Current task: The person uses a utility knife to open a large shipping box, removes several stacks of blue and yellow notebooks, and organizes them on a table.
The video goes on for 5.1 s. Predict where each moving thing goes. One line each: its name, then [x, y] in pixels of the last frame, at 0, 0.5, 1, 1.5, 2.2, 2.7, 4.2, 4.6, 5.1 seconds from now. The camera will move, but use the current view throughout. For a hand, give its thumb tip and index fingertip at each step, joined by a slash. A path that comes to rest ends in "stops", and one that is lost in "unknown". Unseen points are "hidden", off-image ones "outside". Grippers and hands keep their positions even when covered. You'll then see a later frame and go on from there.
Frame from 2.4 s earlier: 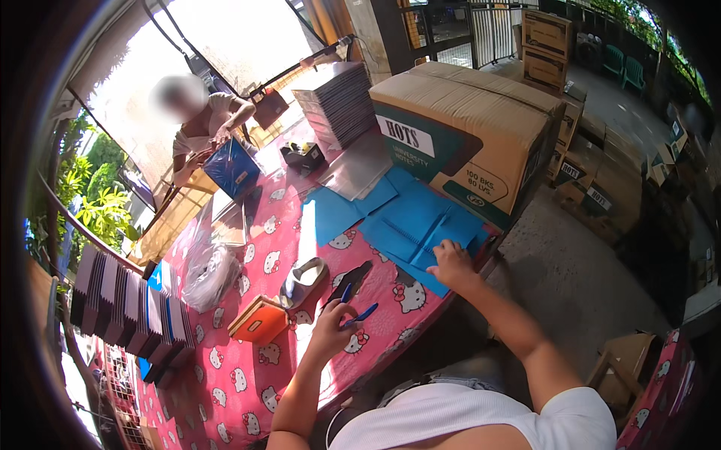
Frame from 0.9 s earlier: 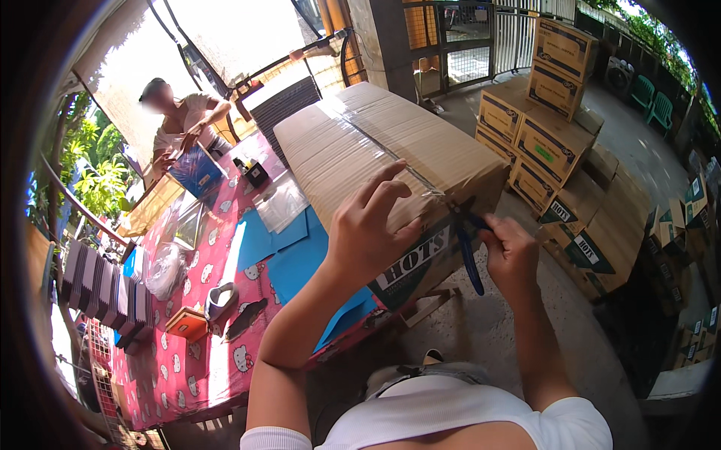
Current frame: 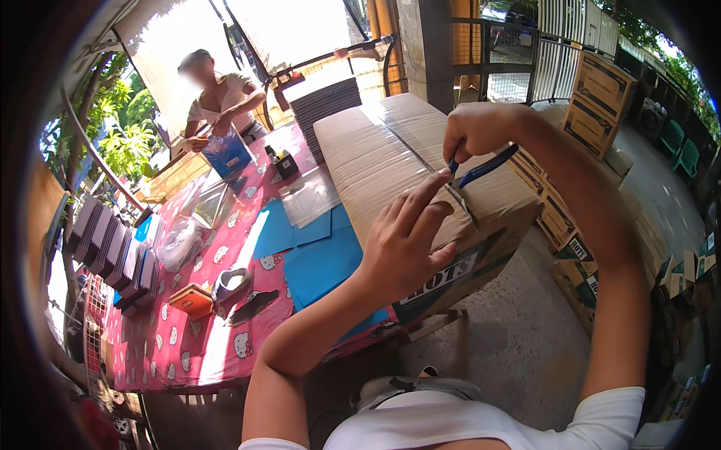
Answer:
blue-handled cutting pliers: [467, 180] [416, 128] [412, 122] [403, 114] [386, 104] [393, 83] [413, 126] [408, 127] [415, 128]
large cardboard box: [428, 202] [428, 202] [423, 193] [413, 190] [409, 184] [415, 181] [415, 194] [411, 193] [399, 195]
left hand: [447, 242]/[445, 214] [451, 240]/[444, 236] [457, 245]/[455, 221] [466, 206]/[451, 198] [463, 208]/[462, 193] [475, 198]/[452, 201] [278, 149]/[304, 180] [317, 143]/[311, 110] [304, 233]/[303, 220]
right hand: [464, 159]/[451, 159] [417, 118]/[409, 116] [414, 113]/[410, 108] [403, 106]/[396, 106] [385, 96]/[377, 97] [399, 74]/[400, 70] [421, 121]/[423, 117] stops

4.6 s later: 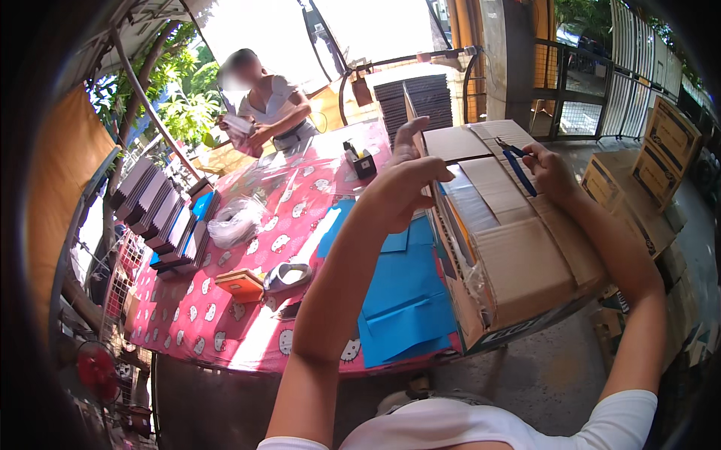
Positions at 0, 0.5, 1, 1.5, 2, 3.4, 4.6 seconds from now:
blue-handled cutting pliers: [514, 160] [523, 161] [516, 163] [510, 155] [483, 137] [348, 223] [392, 310]
large cardboard box: [509, 231] [486, 230] [499, 232] [492, 232] [473, 232] [478, 227] [482, 237]
blue slide sandal: [288, 277] [288, 277] [288, 277] [288, 277] [288, 277] [288, 277] [331, 282]
left hand: [448, 169]/[435, 126] [393, 250]/[391, 233] [445, 252]/[436, 239] [392, 303]/[380, 266] [325, 330]/[314, 309] [310, 324]/[308, 315] [328, 277]/[327, 261]
right hand: [526, 155]/[526, 151] [529, 157]/[529, 151] [526, 159]/[527, 153] [512, 150]/[515, 148] [487, 136]/[491, 136] [349, 226]/[355, 220] [541, 259]/[570, 227]

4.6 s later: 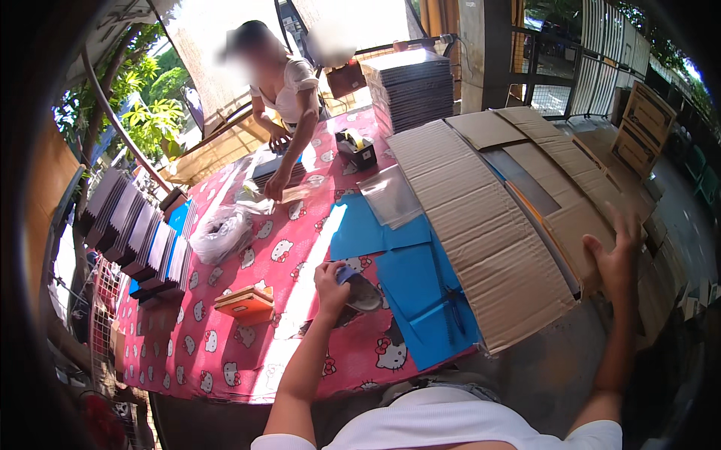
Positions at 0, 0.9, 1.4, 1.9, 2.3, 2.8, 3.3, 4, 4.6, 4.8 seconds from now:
large cardboard box: [530, 219] [531, 208] [533, 206] [547, 210] [537, 211] [541, 209] [534, 209] stops
blue slide sandal: [356, 288] [387, 290] stops
bunch of brown paper and clear plastic sheets: hidden [556, 170] [556, 170] [556, 170] [556, 170] [555, 169] [545, 170] [444, 54] [353, 179] [348, 184]
left hand: [346, 283]/[341, 266] [389, 207]/[376, 187] [486, 165]/[479, 158] [463, 99]/[453, 76] [445, 108]/[435, 116] [496, 143]/[461, 119] [482, 137]/[467, 126] [326, 49]/[327, 33] [321, 223]/[324, 218] [336, 224]/[335, 218]
right hand: [591, 233]/[611, 204] [648, 164]/[639, 138] [593, 174]/[594, 168] [670, 297]/[663, 313] [605, 286]/[602, 286] [607, 246]/[613, 255] [609, 246]/[616, 254] [600, 250]/[599, 233] [618, 230]/[620, 214] [619, 231]/[620, 218]

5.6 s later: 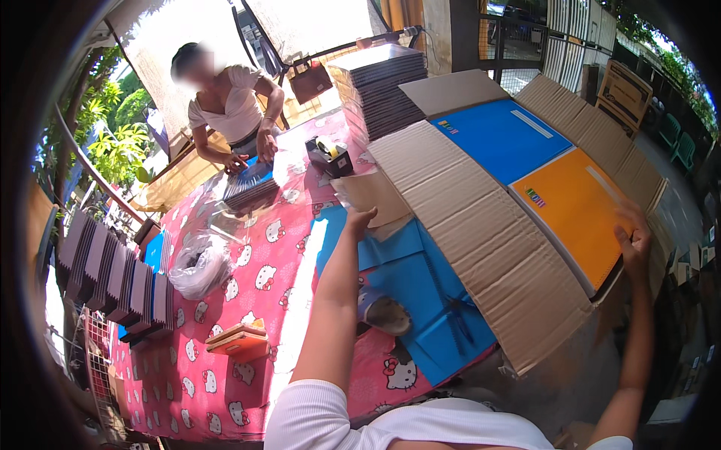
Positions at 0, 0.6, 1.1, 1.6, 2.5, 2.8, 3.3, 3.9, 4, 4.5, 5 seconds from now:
notebook stack with yellow and blue covers: [572, 216] [572, 216] [572, 216] [569, 209] [597, 207] [607, 209] [607, 199] hidden hidden [182, 269] [274, 273]
left hand: [372, 208]/[363, 201] [459, 198]/[455, 151] [541, 301]/[552, 270] [532, 297]/[539, 280] [557, 169]/[521, 202] [556, 158]/[538, 189] [600, 171]/[582, 165] unknown
right hand: [615, 224]/[617, 214] [616, 231]/[613, 220] [600, 261]/[594, 256] [564, 288]/[564, 270] [610, 237]/[591, 247] [642, 251]/[610, 241] [625, 248]/[648, 207] unknown

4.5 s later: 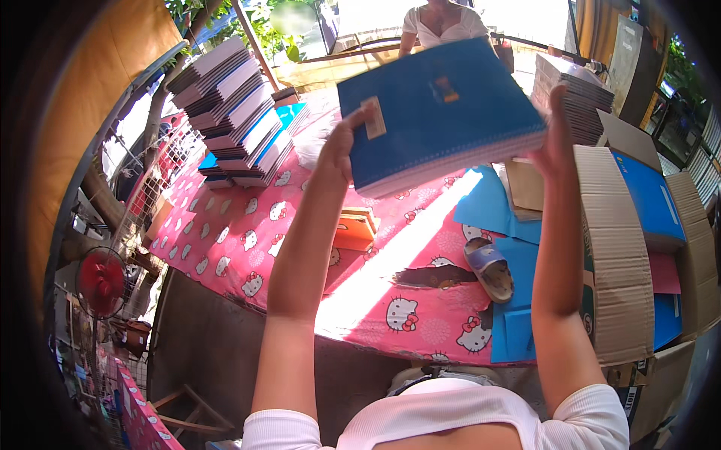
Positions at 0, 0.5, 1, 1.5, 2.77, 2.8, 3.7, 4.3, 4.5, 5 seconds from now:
notebook stack with yellow and blue covers: [439, 115] [433, 184] [427, 225] stops
stack of blue notebooks: [648, 197] [648, 197] [648, 197] [647, 197] [668, 200] [658, 192] [433, 167] [430, 184] stops
orange wooden holder: [354, 228] [354, 228] [354, 228] [374, 267] [432, 292] [416, 288] stops
left hand: [373, 106]/[385, 112] [407, 175]/[407, 182] [395, 182]/[373, 157] [373, 260]/[387, 248] [439, 300]/[451, 252] [442, 289]/[448, 237] [400, 177]/[413, 170] [408, 183]/[419, 190] [457, 223]/[449, 220] [484, 273]/[495, 255]
right hand: [568, 92]/[513, 94] [476, 189]/[471, 203] [621, 60]/[657, 87] [694, 211]/[678, 232] [684, 188]/[691, 198] [679, 184]/[688, 196] [434, 127]/[434, 120] [555, 264]/[567, 264] [545, 318]/[561, 318] [550, 318]/[559, 313]

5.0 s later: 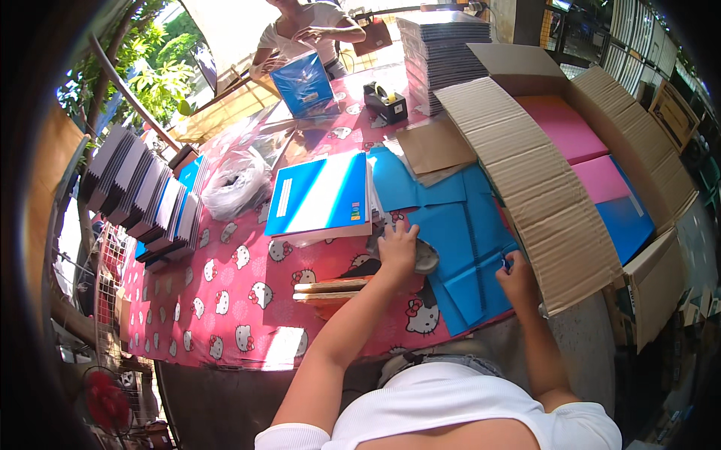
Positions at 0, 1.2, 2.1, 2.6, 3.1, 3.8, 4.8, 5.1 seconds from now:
blue-handled cutting pliers: [506, 265] [416, 312] stops
blue slide sandal: [415, 252] [387, 266] stops
pile of blue covers: [464, 264] [463, 267] [485, 254] [474, 270] [477, 260] [468, 259] stops
loose blue cover sheets: [406, 184] [406, 184] [406, 184] [406, 184] [406, 184] [416, 181] [415, 177] [418, 167]
left hand: [412, 251]/[417, 230] [455, 261]/[430, 260] [467, 254]/[445, 247] [454, 272]/[437, 256] [455, 239]/[436, 233] [370, 233]/[377, 231] [364, 250]/[369, 248] [361, 250]/[366, 248]
right hand: [498, 270]/[506, 261] [489, 261]/[496, 252] [497, 237]/[496, 214] [503, 231]/[505, 208] [480, 250]/[479, 233] [461, 165]/[455, 170] [447, 169]/[453, 171] [445, 156]/[449, 152]

